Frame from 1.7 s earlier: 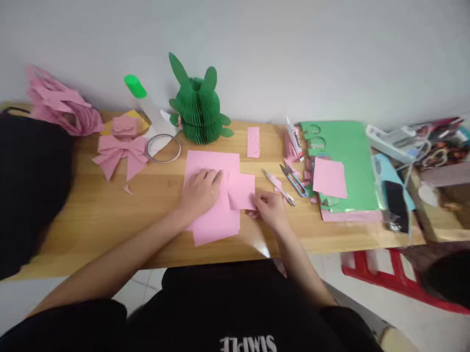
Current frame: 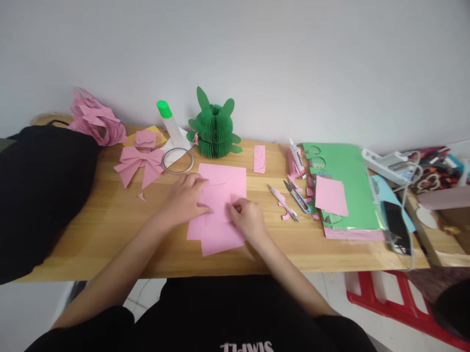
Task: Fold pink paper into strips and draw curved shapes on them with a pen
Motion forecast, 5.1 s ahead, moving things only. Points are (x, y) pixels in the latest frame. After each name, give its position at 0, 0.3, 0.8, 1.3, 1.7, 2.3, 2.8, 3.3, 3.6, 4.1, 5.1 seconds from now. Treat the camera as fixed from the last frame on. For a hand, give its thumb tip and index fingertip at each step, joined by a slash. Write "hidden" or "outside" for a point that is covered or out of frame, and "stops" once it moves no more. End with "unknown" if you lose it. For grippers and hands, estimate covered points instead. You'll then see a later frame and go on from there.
small folded pink paper: (217, 201) (216, 196) (216, 197) (294, 199) (334, 195) (353, 206) stops
medium pink paper sheet: (222, 232) (222, 232) (222, 232) (222, 232) (222, 232) (223, 215) (255, 200) hidden hidden hidden hidden
left hand: (210, 209)/(208, 183) (210, 211)/(209, 183) (210, 208)/(209, 187) (207, 213)/(204, 187) (206, 227)/(205, 195) (209, 229)/(205, 198) (188, 187)/(196, 186) (270, 184)/(251, 139) (279, 115)/(223, 60) (226, 96)/(216, 77) unknown
right hand: (227, 204)/(230, 212) (224, 202)/(220, 181) (221, 200)/(224, 190) (298, 179)/(295, 184) (334, 176)/(339, 182) (240, 208)/(242, 197) (274, 193)/(269, 186) (262, 152)/(275, 145) (321, 111)/(319, 76) (267, 69)/(252, 101) unknown

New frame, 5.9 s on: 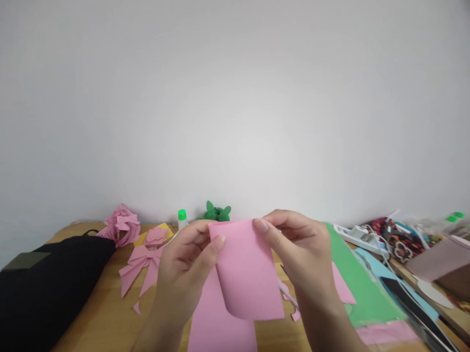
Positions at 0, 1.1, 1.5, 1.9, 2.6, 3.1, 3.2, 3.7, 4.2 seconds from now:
medium pink paper sheet: (247, 270) (249, 273) (254, 264) (256, 263) (267, 248) (270, 243) (264, 238) (251, 249) (248, 256)
left hand: (222, 233)/(224, 232) (231, 235)/(228, 223) (235, 229)/(226, 255) (231, 227)/(230, 244) (245, 235)/(245, 239) (246, 226)/(246, 230) (242, 221)/(244, 225) (247, 224)/(247, 234) (244, 227)/(245, 238)
right hand: (254, 220)/(255, 230) (254, 224)/(255, 234) (266, 219)/(268, 228) (268, 217)/(270, 229) (292, 215)/(291, 223) (301, 219)/(299, 228) (294, 224)/(294, 232) (281, 251)/(282, 261) (278, 255)/(280, 263)

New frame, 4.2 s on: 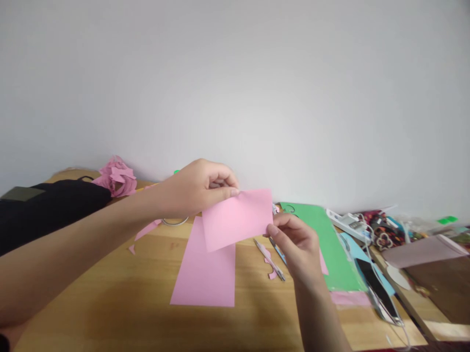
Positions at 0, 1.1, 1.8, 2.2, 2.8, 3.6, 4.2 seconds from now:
medium pink paper sheet: (237, 219) (235, 227) (239, 234) (238, 234) (244, 241) (255, 244) (265, 241)
left hand: (237, 191)/(237, 201) (238, 201)/(233, 209) (243, 211)/(235, 214) (247, 215)/(241, 214) (250, 213)/(249, 216) (253, 218)/(248, 227) (245, 206)/(246, 211)
right hand: (267, 223)/(268, 231) (278, 206)/(284, 212) (263, 237)/(276, 254) (258, 234)/(272, 245) (252, 209)/(252, 214) (258, 217)/(261, 221) (273, 212)/(276, 219)

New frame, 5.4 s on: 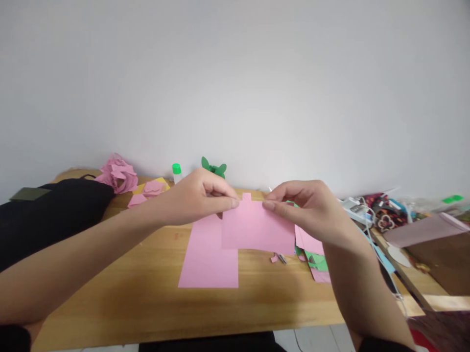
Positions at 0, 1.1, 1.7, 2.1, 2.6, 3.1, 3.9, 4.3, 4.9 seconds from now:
medium pink paper sheet: (258, 227) (244, 226) (230, 251) (231, 253) (231, 254) (232, 253) (234, 255) stops
left hand: (237, 203)/(236, 216) (250, 223)/(233, 233) (208, 235)/(206, 235) (217, 246)/(227, 235) stops
right hand: (261, 203)/(265, 210) (247, 238)/(241, 212) (243, 238)/(244, 241) (248, 233)/(248, 242) (249, 237)/(250, 248) (247, 241)/(253, 255) (242, 251)/(250, 265) (244, 254)/(250, 270) (249, 256)/(252, 272)

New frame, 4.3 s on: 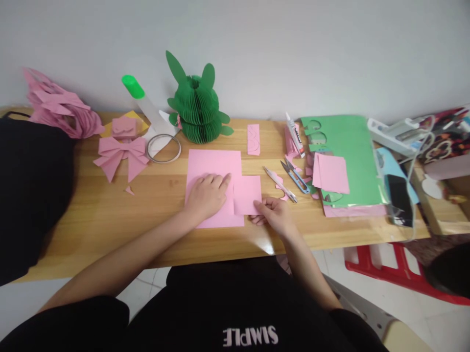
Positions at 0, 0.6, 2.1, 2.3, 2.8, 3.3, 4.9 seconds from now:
medium pink paper sheet: (239, 196) (241, 196) (218, 180) (222, 181) (221, 191) (337, 172) (343, 178)
large pink paper sheet: (215, 169) (215, 169) (215, 169) (215, 169) (215, 169) (215, 169) (190, 210)
left hand: (220, 191)/(228, 176) (219, 191)/(227, 176) (212, 201)/(215, 175) (212, 202)/(214, 181) (214, 197)/(212, 185) (210, 215)/(208, 184) unknown
right hand: (249, 199)/(256, 211) (254, 201)/(258, 213) (221, 184)/(222, 171) (223, 186)/(231, 172) (226, 198)/(225, 200) (346, 171)/(347, 168) (248, 210)/(252, 212)

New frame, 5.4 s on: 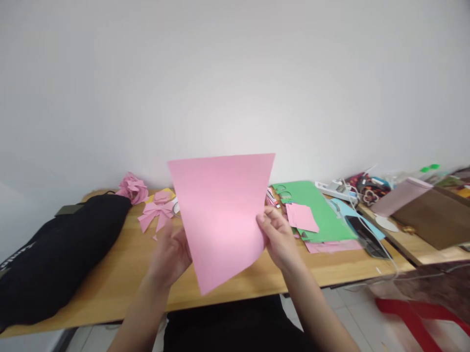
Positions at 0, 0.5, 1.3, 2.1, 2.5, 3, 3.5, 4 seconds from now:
large pink paper sheet: (222, 215) (211, 199) (242, 203) (245, 206) (244, 206) (244, 206) (246, 201) (247, 202)
left hand: (176, 217)/(209, 223) (216, 207)/(215, 203) (233, 184)/(229, 175) (234, 187)/(228, 178) (234, 188)/(228, 179) (234, 187)/(227, 180) (226, 171)/(222, 173) (226, 170)/(225, 174)
right hand: (257, 214)/(258, 216) (230, 226)/(228, 233) (252, 172)/(255, 185) (256, 175)/(258, 182) (257, 175)/(257, 181) (257, 174)/(258, 184) (259, 179)/(260, 181) (261, 178)/(262, 182)

